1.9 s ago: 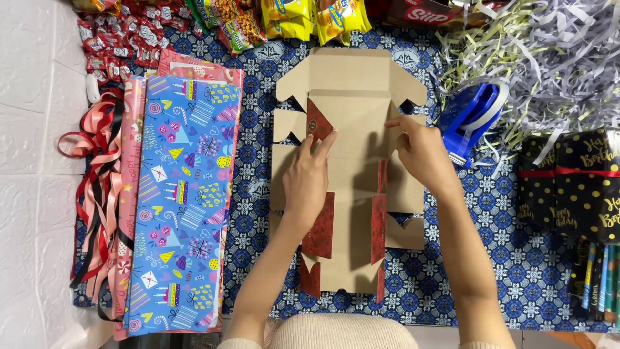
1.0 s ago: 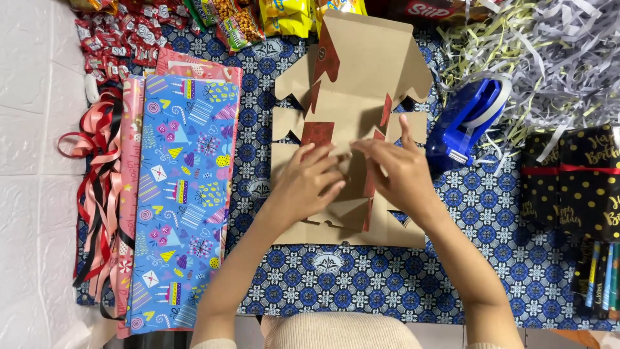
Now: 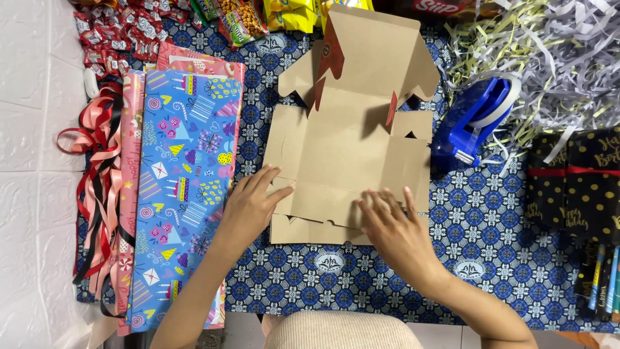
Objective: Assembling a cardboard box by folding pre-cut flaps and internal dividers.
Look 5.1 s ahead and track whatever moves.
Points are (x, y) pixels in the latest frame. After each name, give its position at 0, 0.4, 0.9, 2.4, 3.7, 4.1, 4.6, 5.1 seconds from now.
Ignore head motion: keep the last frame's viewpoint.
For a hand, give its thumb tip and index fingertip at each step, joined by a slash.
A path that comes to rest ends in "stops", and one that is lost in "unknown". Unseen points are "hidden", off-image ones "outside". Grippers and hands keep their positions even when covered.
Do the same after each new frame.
red and brown die-cut cardboard box: (351, 131) (348, 131) (347, 126) (348, 159) (351, 137) (352, 135) (351, 131) (349, 115)
left hand: (275, 197)/(289, 189) (286, 219)/(292, 189) (294, 177)/(286, 172) (315, 225)/(324, 191) (329, 124)/(336, 114) (300, 112)/(298, 106) (284, 129)/(292, 108) (266, 128)/(279, 116)
right hand: (365, 227)/(358, 202) (376, 232)/(372, 196) (399, 185)/(402, 183) (379, 222)/(375, 194) (397, 186)/(386, 154) (398, 183)/(395, 158) (397, 157)/(407, 153) (389, 130)/(399, 118)

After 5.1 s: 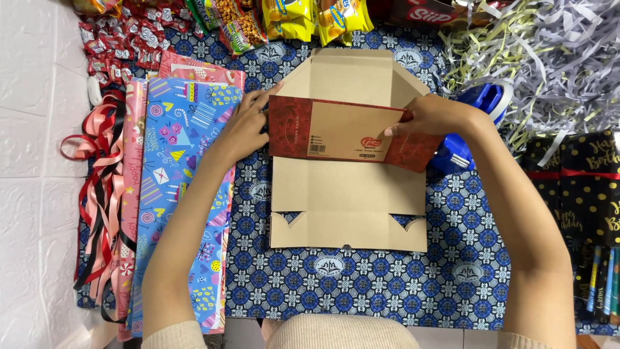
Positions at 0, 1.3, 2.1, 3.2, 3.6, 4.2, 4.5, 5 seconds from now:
red and brown die-cut cardboard box: (349, 121) (347, 137) (344, 139) stops
left hand: (267, 134)/(280, 122) (278, 131)/(265, 129) (317, 158)/(314, 124) (327, 167)/(326, 133) stops
right hand: (387, 136)/(398, 124) (392, 149)/(390, 134) (357, 162)/(366, 130) (343, 168)/(342, 137) (306, 195)/(306, 187) (237, 244)/(244, 234) (285, 203)/(283, 201) (427, 170)/(403, 160)

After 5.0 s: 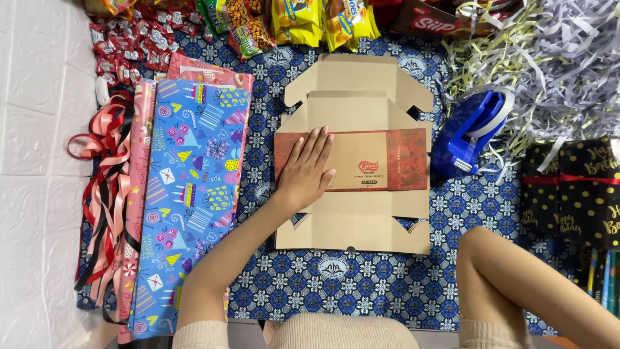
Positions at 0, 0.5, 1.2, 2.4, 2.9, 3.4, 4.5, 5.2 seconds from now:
red and brown die-cut cardboard box: (349, 144) (350, 145) (351, 144) (352, 146) (353, 151) (353, 161) stops
left hand: (333, 170)/(331, 137) (335, 168)/(334, 137) (334, 172)/(320, 131) (339, 124)/(346, 96) (342, 126)/(345, 106) (347, 139)/(344, 114) (347, 137)/(328, 112) (345, 138)/(338, 113)
right hand: (440, 170)/(417, 161) (337, 157)/(335, 130) (368, 158)/(388, 125) (354, 118)/(367, 91) (358, 123)/(361, 104) (356, 138)/(351, 115) (359, 131)/(368, 106) (355, 136)/(354, 111)

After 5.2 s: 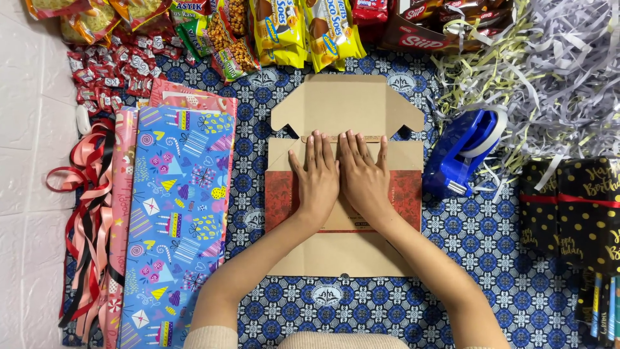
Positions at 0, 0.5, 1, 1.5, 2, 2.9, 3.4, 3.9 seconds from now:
right hand: (344, 160)/(341, 135) (356, 155)/(360, 129) (344, 157)/(342, 132) (342, 159)/(333, 136) (351, 159)/(347, 132) (343, 160)/(337, 137) (341, 162)/(341, 135) (347, 160)/(337, 135)

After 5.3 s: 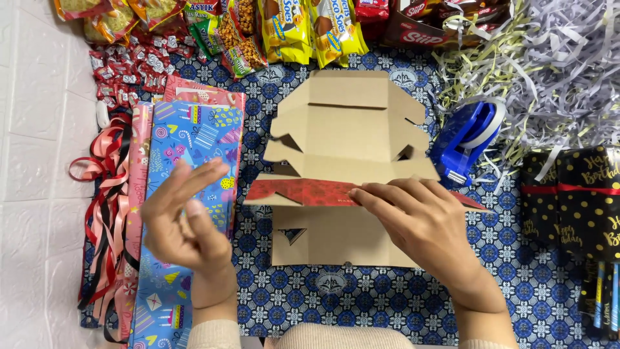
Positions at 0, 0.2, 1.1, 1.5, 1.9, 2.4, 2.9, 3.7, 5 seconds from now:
red and brown die-cut cardboard box: (349, 163) (354, 178) (344, 160) (342, 166) (342, 167) (343, 164) stops
left hand: (205, 204)/(191, 164) (141, 248)/(127, 227) (178, 230)/(181, 211) (186, 230)/(194, 208) (208, 190)/(221, 167) (269, 192)/(263, 179) (267, 222)/(261, 219) (291, 248)/(286, 222) (289, 199)/(275, 177)
right hand: (373, 201)/(355, 194) (381, 220)/(378, 224) (357, 210)/(354, 201) (345, 266)/(344, 246) (401, 219)/(402, 199) (412, 211)/(426, 196) (411, 228)/(426, 209) (404, 245)/(411, 216) (397, 209)/(412, 201)

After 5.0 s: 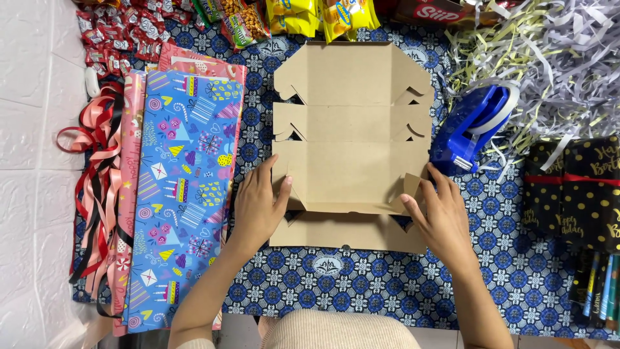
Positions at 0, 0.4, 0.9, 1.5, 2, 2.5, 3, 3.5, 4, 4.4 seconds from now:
left hand: (290, 179)/(276, 155) (293, 181)/(281, 153) (302, 179)/(301, 152) (310, 176)/(315, 151) (320, 177)/(323, 154) (312, 169)/(307, 137) (311, 176)/(306, 153) (313, 180)/(308, 154) (311, 177)/(307, 155) (306, 176)/(302, 155)
right hand: (401, 193)/(416, 185) (398, 196)/(411, 185) (402, 197)/(406, 170) (407, 185)/(397, 174) (346, 186)/(346, 168) (311, 194)/(318, 175) (308, 197)/(312, 170) (308, 206)/(313, 172) (315, 200)/(315, 173) (312, 215)/(311, 178)

